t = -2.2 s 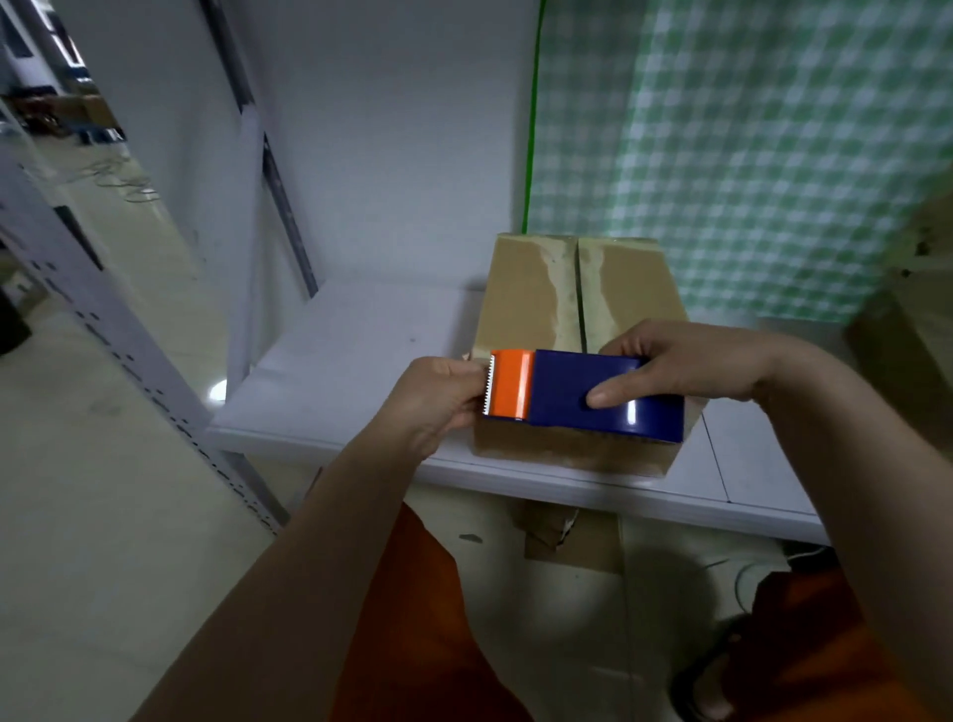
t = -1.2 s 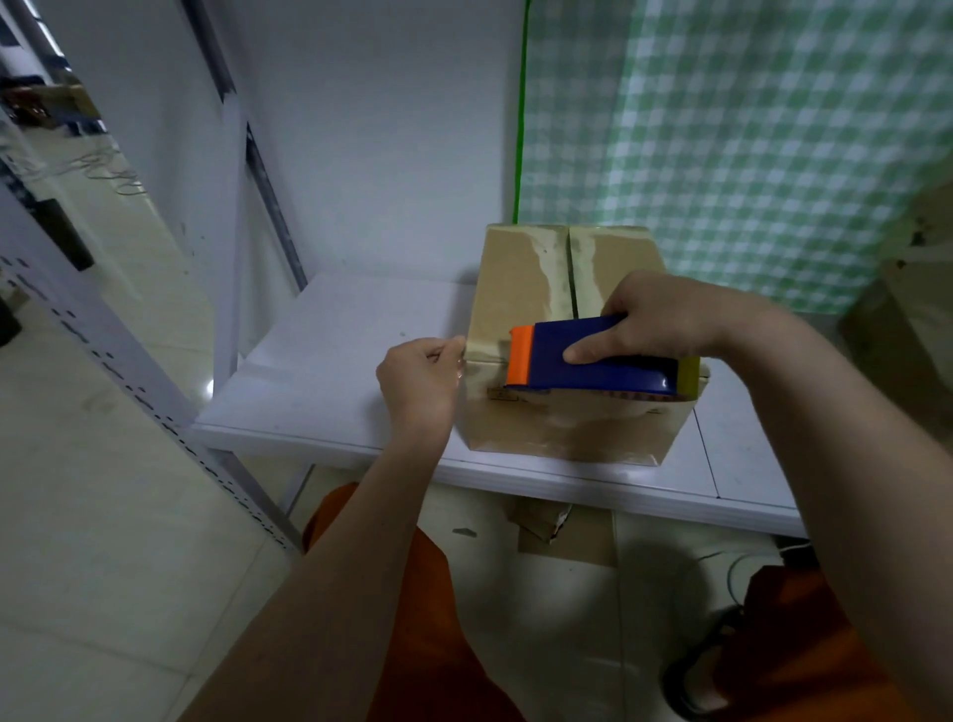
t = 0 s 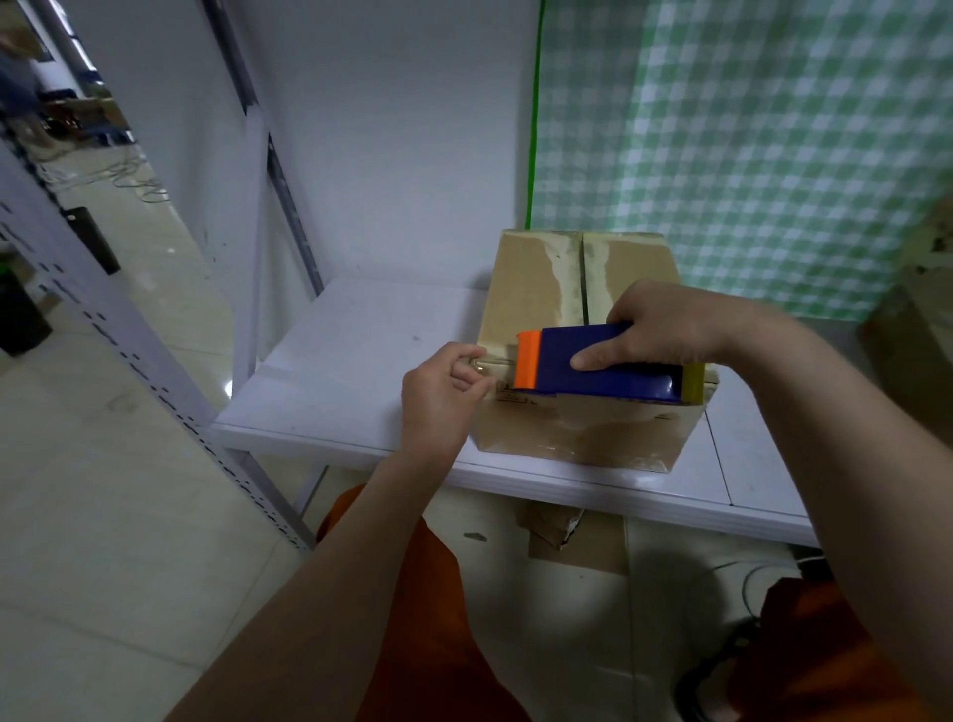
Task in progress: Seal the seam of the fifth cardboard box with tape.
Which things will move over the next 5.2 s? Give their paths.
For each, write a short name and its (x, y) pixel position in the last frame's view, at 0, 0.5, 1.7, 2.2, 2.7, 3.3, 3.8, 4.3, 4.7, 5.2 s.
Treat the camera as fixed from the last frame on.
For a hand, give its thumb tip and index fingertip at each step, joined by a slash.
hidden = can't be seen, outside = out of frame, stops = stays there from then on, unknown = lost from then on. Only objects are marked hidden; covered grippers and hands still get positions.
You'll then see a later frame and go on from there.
blue and orange tape dispenser: (608, 365) (607, 367) (712, 368) (782, 368) (853, 374) (835, 386) (837, 387) (897, 386) (885, 401) (933, 418)
left hand: (494, 377)/(485, 349) (505, 402)/(503, 344) (566, 425)/(566, 333) (630, 435)/(638, 338) (614, 435)/(637, 343) (677, 436)/(695, 348) (677, 429)/(691, 352) (655, 421)/(680, 356) (715, 394)/(686, 351) (721, 375)/(685, 340)
right hand: (563, 360)/(602, 366) (556, 361)/(601, 363) (671, 372)/(719, 367) (732, 366)/(777, 370) (805, 376)/(840, 382) (795, 383)/(828, 394) (799, 381)/(829, 396) (869, 384)/(877, 395) (834, 386)/(883, 403) (819, 392)/(807, 391)

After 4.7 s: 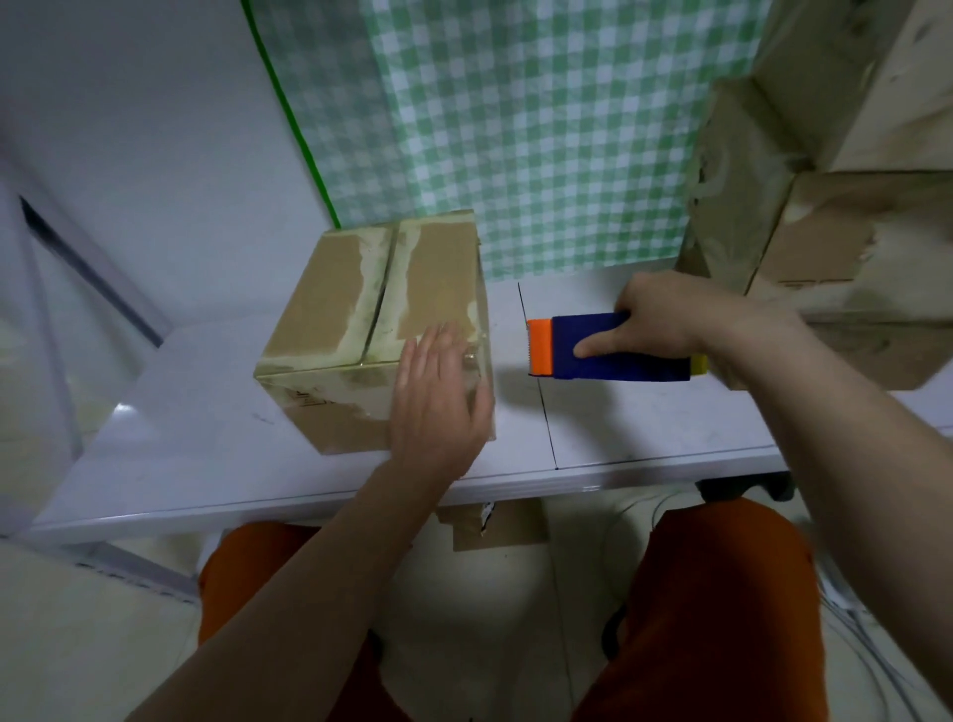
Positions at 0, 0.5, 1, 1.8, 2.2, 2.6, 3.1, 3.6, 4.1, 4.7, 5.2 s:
blue and orange tape dispenser: (615, 348) (672, 351) (583, 376) (578, 382) stops
brown cardboard box: (383, 332) (383, 332) (383, 332) (377, 331) (377, 335) (374, 337) (374, 336) (368, 332) (368, 332) (365, 330) (370, 255)
left hand: (479, 376)/(459, 338) (485, 355)/(463, 326) (501, 379)/(460, 307) (475, 412)/(446, 328) (465, 420)/(444, 336) (401, 354)/(388, 311) (354, 374)/(355, 324) (335, 362)/(331, 332) (293, 326)/(310, 323) (304, 350)/(303, 335) (317, 335)/(277, 269)
right hand: (570, 346)/(625, 348) (581, 349)/(583, 347) (564, 397)/(581, 391) (463, 331)/(482, 308) (467, 339)/(465, 319) (449, 318)/(456, 301) (398, 364)/(407, 335) (404, 362)/(424, 323) (443, 325)/(439, 315) (456, 307)/(467, 311) (470, 252)/(497, 215)

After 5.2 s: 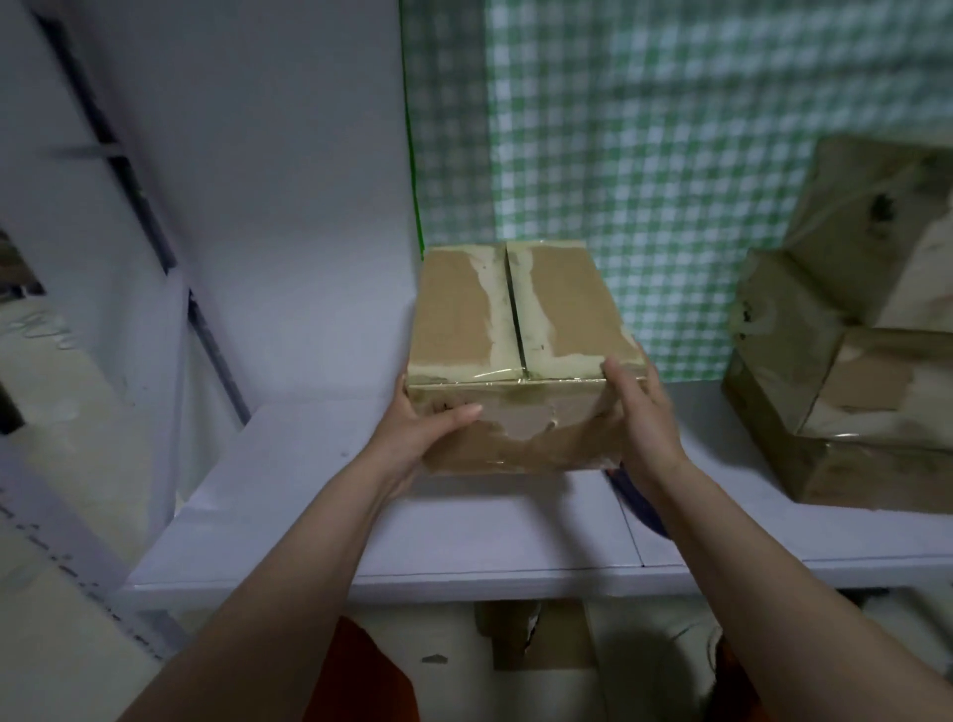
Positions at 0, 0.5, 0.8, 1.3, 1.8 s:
brown cardboard box: (521, 357) (703, 132) outside outside outside
left hand: (479, 416)/(440, 362) (605, 234)/(553, 167) (816, 62)/outside outside outside
right hand: (605, 361)/(620, 336) (898, 87)/(918, 56) outside outside outside

